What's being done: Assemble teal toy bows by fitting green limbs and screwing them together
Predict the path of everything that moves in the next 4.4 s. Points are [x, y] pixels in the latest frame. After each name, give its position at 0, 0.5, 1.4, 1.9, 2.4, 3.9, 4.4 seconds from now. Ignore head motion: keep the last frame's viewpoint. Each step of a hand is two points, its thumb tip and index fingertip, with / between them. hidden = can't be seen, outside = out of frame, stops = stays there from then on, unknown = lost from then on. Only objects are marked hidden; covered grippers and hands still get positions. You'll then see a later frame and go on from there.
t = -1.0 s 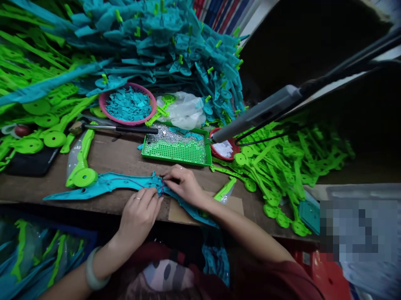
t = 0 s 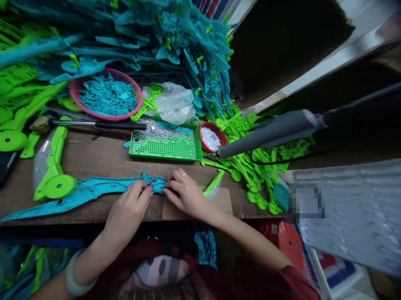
teal bow base with green limbs: [122, 185] [124, 184] [144, 179] hidden hidden [120, 188] [120, 188]
teal bow cover shell: hidden hidden hidden hidden outside [121, 184] [122, 190]
left hand: [150, 194]/[152, 189] [152, 204]/[153, 195] [148, 198]/[154, 197] unknown
right hand: [165, 189]/[166, 191] [161, 189]/[156, 182] [25, 78]/[42, 75] outside outside [150, 186]/[133, 168] [154, 190]/[137, 172]

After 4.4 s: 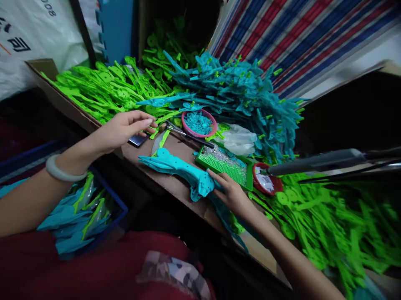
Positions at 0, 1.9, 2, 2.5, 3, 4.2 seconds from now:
teal bow base with green limbs: [182, 179] [182, 179] [182, 177] [186, 183] [169, 179] [172, 186]
teal bow cover shell: [191, 177] [197, 178] [197, 177] [196, 181] [199, 181] [197, 184]
right hand: [213, 187]/[206, 170] [226, 203]/[235, 202] [225, 203]/[235, 202] [219, 203]/[226, 199] [174, 184]/[175, 166] [179, 188]/[177, 173]

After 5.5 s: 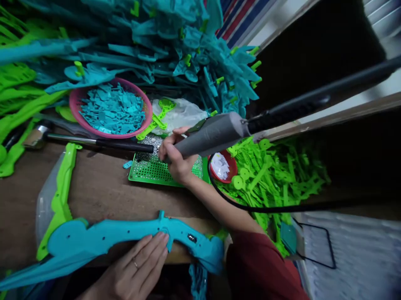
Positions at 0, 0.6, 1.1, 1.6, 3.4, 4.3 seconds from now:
teal bow cover shell: [135, 231] [134, 230] [131, 231] [132, 228] [131, 237] [177, 236]
grey electric screwdriver: [207, 137] [199, 137] [200, 258] hidden hidden [263, 146]
left hand: [151, 273]/[168, 251] [152, 271]/[167, 251] [148, 274]/[161, 260] [150, 271]/[165, 251] [151, 278]/[161, 252] [179, 213]/[195, 215]
right hand: [167, 144]/[173, 131] [168, 144]/[177, 132] [165, 259]/[176, 234] unknown

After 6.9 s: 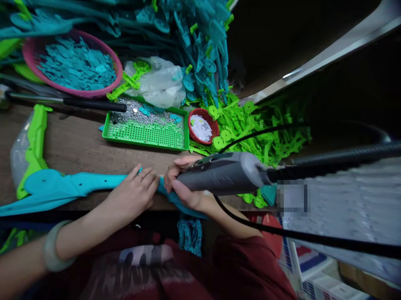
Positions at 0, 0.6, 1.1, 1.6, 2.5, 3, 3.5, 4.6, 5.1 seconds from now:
teal bow base with green limbs: [33, 163] [30, 160] [38, 160] [38, 150] [40, 157] [30, 162] [30, 170] [40, 161] [41, 163]
teal bow cover shell: [116, 182] [119, 185] [129, 187] [132, 183] [133, 188] [121, 187] [111, 183] [112, 180] [109, 182]
grey electric screwdriver: hidden [202, 149] [195, 131] [199, 137] [199, 135] [209, 167] [211, 173] [206, 90] [231, 176]
left hand: [150, 190]/[160, 181] [150, 186]/[159, 180] [157, 191]/[158, 184] [153, 187]/[157, 178] [157, 191]/[157, 182] [156, 198]/[160, 185] [151, 195]/[154, 186] [158, 188]/[157, 175] [156, 187]/[155, 180]

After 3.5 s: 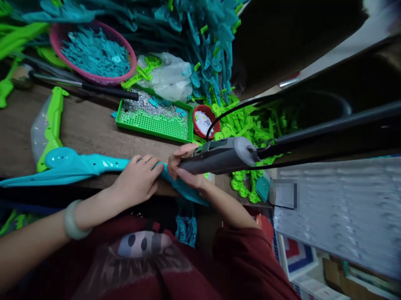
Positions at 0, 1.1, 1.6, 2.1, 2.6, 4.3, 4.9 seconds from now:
teal bow base with green limbs: [50, 146] [64, 135] [63, 138] [67, 141] [202, 175] [201, 190] [201, 181]
teal bow cover shell: [122, 165] [122, 164] [120, 166] [120, 165] [123, 172] [125, 172] [120, 179]
grey electric screwdriver: [216, 157] [214, 87] [235, 154] [263, 126] [219, 86] [250, 142] [227, 90]
left hand: [157, 180]/[160, 172] [164, 174]/[164, 162] [162, 173]/[161, 167] [162, 171]/[166, 164] [189, 195]/[198, 187] [191, 197]/[196, 195] [190, 205]/[195, 198]
right hand: [174, 173]/[171, 158] [185, 90]/[188, 88] [187, 161]/[194, 146] [199, 116]/[189, 123] [192, 92]/[197, 90] [210, 138]/[203, 131] [198, 95]/[199, 95]

